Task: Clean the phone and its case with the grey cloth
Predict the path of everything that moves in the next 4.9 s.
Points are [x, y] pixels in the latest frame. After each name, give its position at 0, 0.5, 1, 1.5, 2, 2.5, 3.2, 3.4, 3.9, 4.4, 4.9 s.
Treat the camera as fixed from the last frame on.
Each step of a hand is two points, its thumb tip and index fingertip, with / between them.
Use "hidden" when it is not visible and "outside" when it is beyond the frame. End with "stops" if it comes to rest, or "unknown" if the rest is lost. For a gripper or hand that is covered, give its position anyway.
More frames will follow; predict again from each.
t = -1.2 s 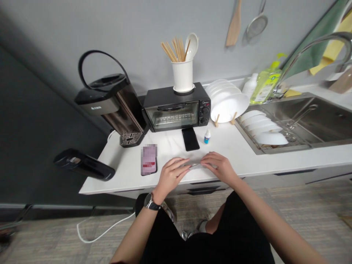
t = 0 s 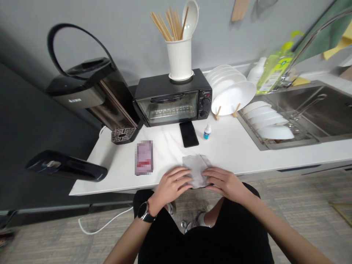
grey cloth: [196, 169] [194, 162] [193, 162] [195, 161] stops
small blue and white spray bottle: [207, 132] [207, 132] [207, 132] [207, 132] [208, 130] [199, 201] [228, 179] [212, 161] [209, 156] [211, 159] [211, 157]
left hand: [192, 186]/[195, 181] [189, 172]/[189, 158] [189, 172]/[189, 155] [191, 173]/[193, 156] [190, 172]/[191, 155] [205, 207]/[194, 206] [189, 195]/[182, 200] [188, 193]/[181, 199] [181, 192]/[174, 199] [173, 193]/[168, 200] [184, 199]/[176, 206]
right hand: [207, 188]/[203, 184] [203, 169]/[200, 152] [199, 171]/[196, 153] [199, 171]/[195, 155] [203, 133]/[204, 126] [198, 206]/[201, 204] [222, 179]/[214, 159] [209, 165]/[201, 152] [207, 159]/[200, 151] [212, 162]/[203, 154] [209, 161]/[202, 151]

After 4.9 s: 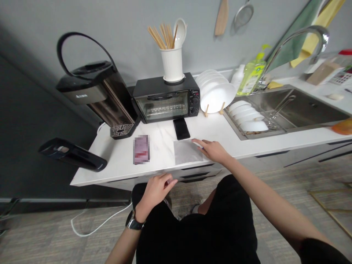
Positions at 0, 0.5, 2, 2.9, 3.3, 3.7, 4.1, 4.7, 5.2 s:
small blue and white spray bottle: [200, 147] [188, 180] [211, 119] stops
black smartphone: [181, 128] [181, 128] [181, 128] [181, 125] [178, 128] [194, 159] [192, 175] [185, 187] [193, 196]
translucent black phone case: hidden hidden hidden hidden hidden [194, 159] [192, 175] [186, 186] [197, 194]
left hand: [176, 180]/[170, 187] [185, 187]/[178, 193] [184, 171]/[184, 174] [181, 134]/[175, 124] [177, 140]/[173, 131] [185, 169]/[187, 150] [180, 186]/[186, 166] [179, 199]/[178, 175] [188, 210]/[184, 179]
right hand: [198, 150]/[193, 142] [201, 183]/[189, 176] [221, 125]/[227, 118] unknown

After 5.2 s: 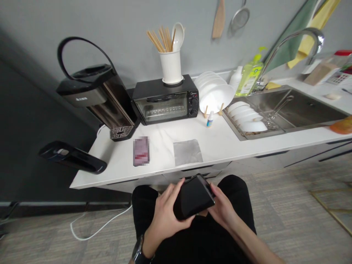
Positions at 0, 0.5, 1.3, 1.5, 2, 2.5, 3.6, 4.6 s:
black smartphone: [193, 197] [196, 190] [184, 129] [184, 130] [185, 128] [181, 130] stops
translucent black phone case: [196, 195] [199, 188] [203, 174] [204, 172] [199, 162] [172, 170] [196, 148] [196, 149]
left hand: [188, 211]/[184, 180] [194, 201]/[188, 176] [184, 135]/[182, 122] [183, 135]/[183, 126] [188, 144]/[188, 128] [167, 182]/[161, 162] [186, 159]/[182, 140] [187, 162]/[182, 140]
right hand: [209, 185]/[199, 182] [210, 179]/[200, 177] [221, 167]/[216, 165] [222, 166]/[217, 164] [214, 156]/[212, 152] [197, 144]/[199, 136] [183, 162]/[181, 153] [192, 164]/[190, 157]

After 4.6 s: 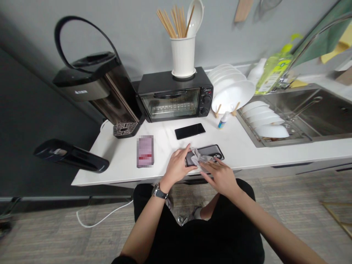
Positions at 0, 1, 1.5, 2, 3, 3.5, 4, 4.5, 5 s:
grey cloth: [201, 158] [210, 152] [192, 156] [209, 152] [192, 157] [210, 153] [195, 160] [195, 154] [210, 153]
right hand: [201, 171]/[199, 162] [210, 167]/[212, 156] [185, 174]/[187, 163] [207, 165]/[210, 153] [185, 173]/[188, 161] [212, 163]/[214, 153] [196, 175]/[196, 165] [189, 169]/[193, 158] [213, 166]/[214, 154]

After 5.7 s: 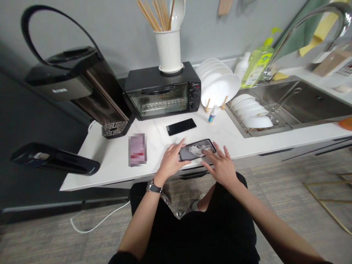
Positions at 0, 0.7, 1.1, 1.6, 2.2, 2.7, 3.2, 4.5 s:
grey cloth: [197, 150] [192, 153] [190, 149] [203, 149] [191, 152] [183, 153] [191, 148] [202, 145]
right hand: [201, 162]/[201, 151] [197, 165]/[197, 154] [187, 160]/[190, 149] [201, 161]/[202, 150] [195, 165]/[195, 155] [176, 170]/[179, 157] [191, 159]/[195, 146] [200, 158]/[203, 147]

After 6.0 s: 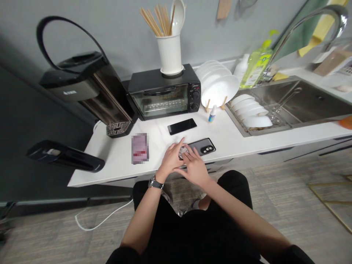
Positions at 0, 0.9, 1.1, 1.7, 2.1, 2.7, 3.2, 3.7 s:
grey cloth: [184, 151] [191, 153] [203, 146] [203, 148] [188, 153] [189, 153] [186, 152] [186, 152]
right hand: [176, 166]/[183, 152] [190, 166]/[191, 154] [202, 157]/[205, 145] [206, 157]/[207, 146] [184, 165]/[187, 153] [188, 165]/[188, 153] [177, 167]/[181, 153] [178, 165]/[185, 152]

